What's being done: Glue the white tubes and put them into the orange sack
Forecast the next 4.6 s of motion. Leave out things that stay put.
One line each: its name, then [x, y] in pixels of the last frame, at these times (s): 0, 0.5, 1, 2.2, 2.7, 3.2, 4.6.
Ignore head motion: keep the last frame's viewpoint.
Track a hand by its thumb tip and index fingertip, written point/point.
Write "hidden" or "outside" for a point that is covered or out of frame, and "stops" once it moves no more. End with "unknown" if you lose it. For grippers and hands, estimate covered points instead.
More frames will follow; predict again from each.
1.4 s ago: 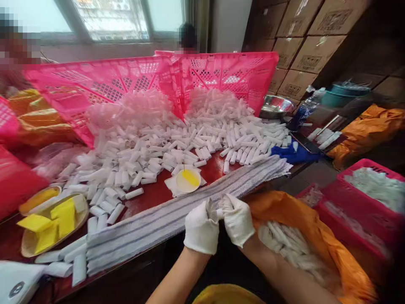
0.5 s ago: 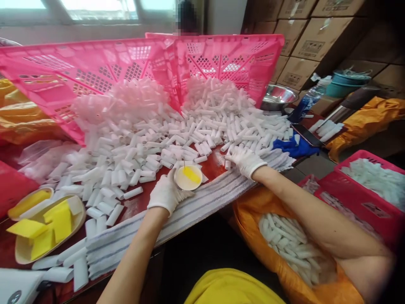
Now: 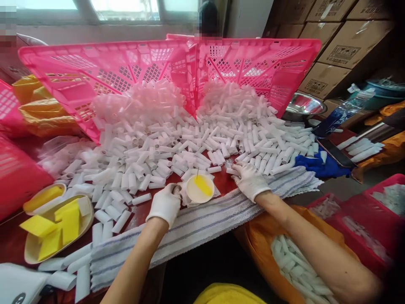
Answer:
small round glue dish with yellow sponge: [200, 188] [199, 189] [194, 197] stops
thin metal pick: [197, 173] [195, 174] [191, 180] stops
white tube: hidden hidden hidden [217, 184] [199, 189] [198, 196] [208, 204]
white tube: hidden hidden hidden hidden hidden [184, 176] [191, 210]
left hand: [178, 188]/[180, 188] [185, 194]/[187, 194] [180, 199]/[183, 200] [187, 180]/[193, 173] [184, 181]/[188, 175] [185, 178]/[185, 172] [199, 214]/[196, 204]
right hand: [233, 175]/[230, 170] [213, 185]/[209, 183] [227, 143]/[226, 140] [224, 188]/[218, 180] [205, 188]/[200, 184] [205, 193]/[201, 191] [215, 198]/[214, 197]

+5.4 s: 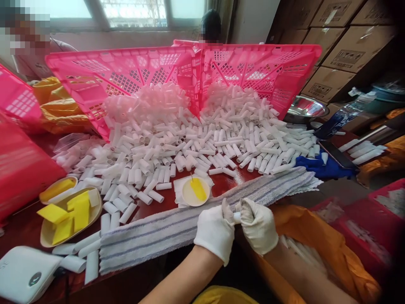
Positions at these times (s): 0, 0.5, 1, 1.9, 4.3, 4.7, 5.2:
white tube: hidden hidden [196, 191] [178, 192] hidden hidden hidden
left hand: [230, 203]/[233, 222] [234, 171]/[236, 170] [198, 193]/[191, 190] [181, 196]/[179, 187] [228, 184]/[230, 180] [179, 195]/[172, 193] [177, 199]/[178, 193]
right hand: [242, 204]/[239, 218] [247, 167]/[247, 169] [230, 161]/[233, 157] [207, 193]/[203, 187] unknown

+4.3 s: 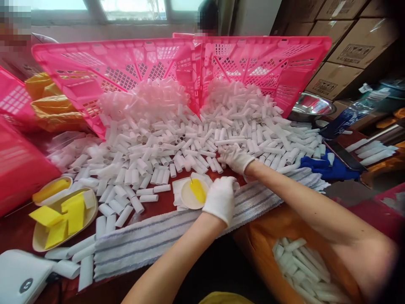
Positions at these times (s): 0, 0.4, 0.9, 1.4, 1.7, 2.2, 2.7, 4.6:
white tube: hidden [200, 187] [200, 190] [203, 194] [203, 195] [206, 201] [204, 194] hidden
white tube: hidden [172, 198] [175, 200] [174, 198] [175, 200] [174, 206] [176, 206] hidden
left hand: [229, 187]/[231, 182] [177, 198]/[170, 195] [176, 202]/[176, 195] [178, 198]/[173, 191] [180, 200]/[176, 193] [184, 205]/[178, 200] [185, 205]/[179, 200] [170, 190]/[168, 185]

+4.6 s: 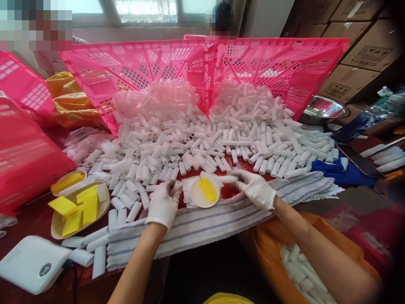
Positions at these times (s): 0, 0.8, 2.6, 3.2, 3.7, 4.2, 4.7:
white tube: [177, 187] [185, 196] hidden hidden hidden hidden hidden
white tube: hidden hidden hidden [232, 166] [211, 185] [211, 188] [215, 193]
white tube: hidden hidden hidden hidden hidden [169, 191] [181, 195]
left hand: [180, 187]/[177, 182] [184, 199]/[183, 193] [186, 208]/[195, 199] [161, 197]/[171, 185] [162, 197]/[160, 189] [173, 191]/[170, 186] [188, 193]/[180, 189]

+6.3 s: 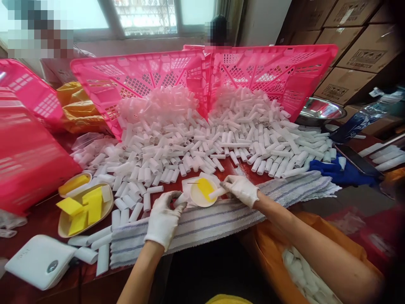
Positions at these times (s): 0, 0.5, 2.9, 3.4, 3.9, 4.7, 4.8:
thin metal pick: [192, 183] hidden hidden hidden [207, 178] [207, 177] [206, 190]
white tube: [181, 199] [203, 203] hidden hidden hidden hidden hidden
left hand: [187, 200]/[181, 194] [208, 202]/[205, 194] [208, 210]/[193, 183] stops
right hand: [219, 183]/[224, 187] [231, 186]/[225, 187] [194, 176]/[193, 178] unknown

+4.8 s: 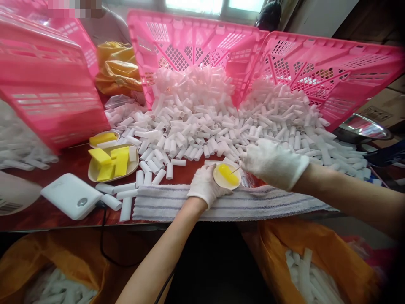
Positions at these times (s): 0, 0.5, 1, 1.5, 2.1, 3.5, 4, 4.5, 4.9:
thin metal pick: [237, 170] [237, 171] [239, 175] [242, 176] [255, 175] [238, 159] stops
white tube: hidden hidden hidden hidden hidden [262, 147] [237, 171] [237, 176] [239, 180]
white tube: hidden hidden hidden hidden hidden hidden [189, 162] [203, 167] [206, 174]
left hand: [231, 194]/[216, 164] [233, 195]/[216, 164] [231, 194]/[216, 165] [232, 194]/[216, 165] [230, 195]/[214, 166] [187, 164]/[189, 160] [195, 159]/[190, 158] [210, 163]/[205, 165] [212, 175]/[207, 171]
right hand: [246, 164]/[248, 172] [243, 169]/[241, 171] [242, 175]/[241, 176] [254, 177]/[248, 174] [266, 175]/[259, 176] [256, 151]/[253, 149] [244, 172]/[241, 167] [244, 179]/[241, 170] [242, 183]/[242, 172]

